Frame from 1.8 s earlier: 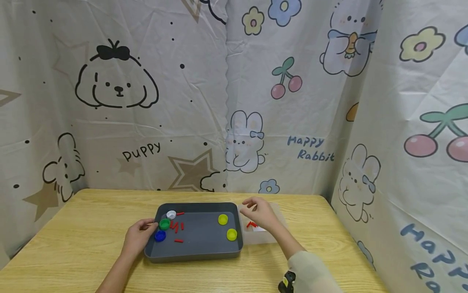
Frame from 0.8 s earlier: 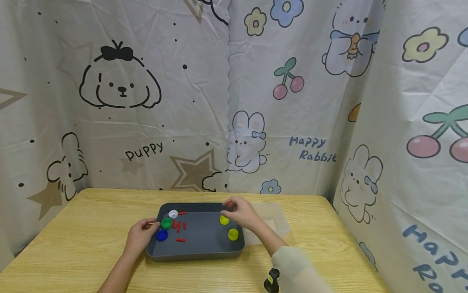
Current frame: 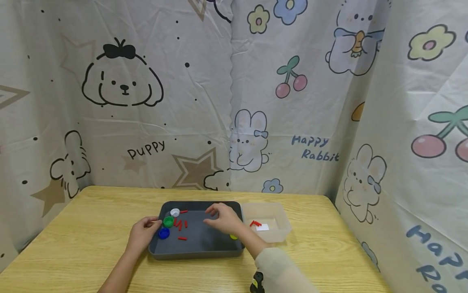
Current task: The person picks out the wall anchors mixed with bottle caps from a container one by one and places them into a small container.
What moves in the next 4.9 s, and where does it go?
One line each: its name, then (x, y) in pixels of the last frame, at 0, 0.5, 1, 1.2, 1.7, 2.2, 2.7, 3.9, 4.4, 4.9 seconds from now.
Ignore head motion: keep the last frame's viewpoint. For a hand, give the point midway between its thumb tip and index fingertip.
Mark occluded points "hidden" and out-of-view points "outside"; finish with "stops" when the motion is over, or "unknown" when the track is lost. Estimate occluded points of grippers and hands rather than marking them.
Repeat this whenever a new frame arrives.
red wall anchor: (182, 239) (182, 239) (182, 239) (182, 239) (182, 239) (182, 239) (183, 239) (197, 230) (208, 223) (220, 217)
right hand: (205, 216) (196, 222) (188, 230) (185, 233) (182, 236) (183, 238) (185, 238) (198, 229) (208, 223) (219, 217)

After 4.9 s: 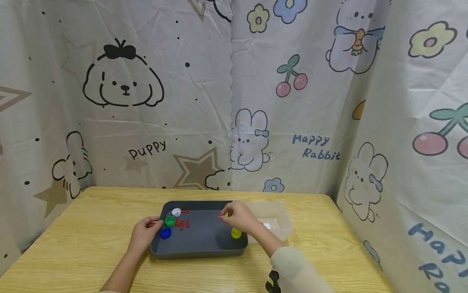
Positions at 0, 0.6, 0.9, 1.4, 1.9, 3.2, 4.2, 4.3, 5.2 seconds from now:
red wall anchor: (221, 216) (234, 212) (242, 210) (255, 210) (260, 212) (264, 211) (264, 220) stops
right hand: (220, 217) (234, 211) (240, 210) (253, 210) (259, 212) (262, 212) (261, 209) (260, 207) (238, 198)

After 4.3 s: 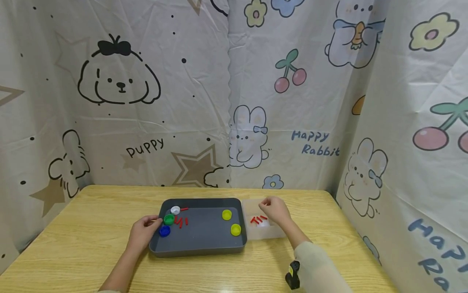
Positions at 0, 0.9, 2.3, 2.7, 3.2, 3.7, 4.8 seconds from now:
right hand: (259, 205) (237, 195) (196, 210) (190, 216) (188, 218) stops

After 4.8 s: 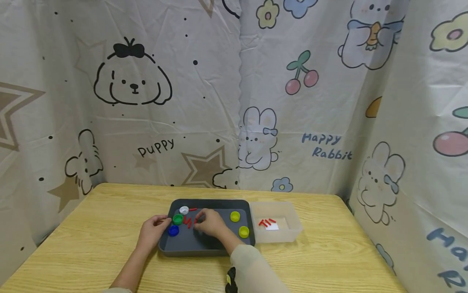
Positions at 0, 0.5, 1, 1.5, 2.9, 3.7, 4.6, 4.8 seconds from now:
red wall anchor: (196, 221) (199, 220) (204, 217) (219, 212) (262, 208) (268, 211) stops
right hand: (197, 221) (198, 219) (204, 216) (218, 211) (261, 208) (266, 210) stops

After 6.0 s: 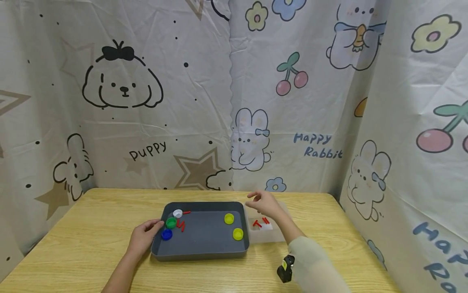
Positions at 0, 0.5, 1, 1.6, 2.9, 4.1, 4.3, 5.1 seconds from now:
red wall anchor: (183, 229) (183, 229) (183, 229) (183, 229) (183, 227) (201, 214) (208, 211) (246, 205)
right hand: (246, 199) (216, 204) (195, 216) (185, 225) (183, 227) (200, 214) (207, 210) (244, 205)

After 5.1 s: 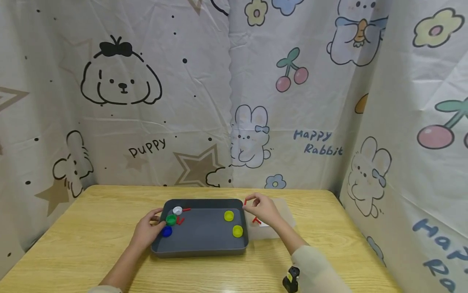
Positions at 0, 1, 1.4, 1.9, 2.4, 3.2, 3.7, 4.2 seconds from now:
red wall anchor: (246, 203) (264, 209) (264, 209) (264, 210) hidden hidden hidden hidden
right hand: (244, 202) (262, 208) (262, 209) (262, 210) (262, 209) (246, 197) (221, 196) (205, 200)

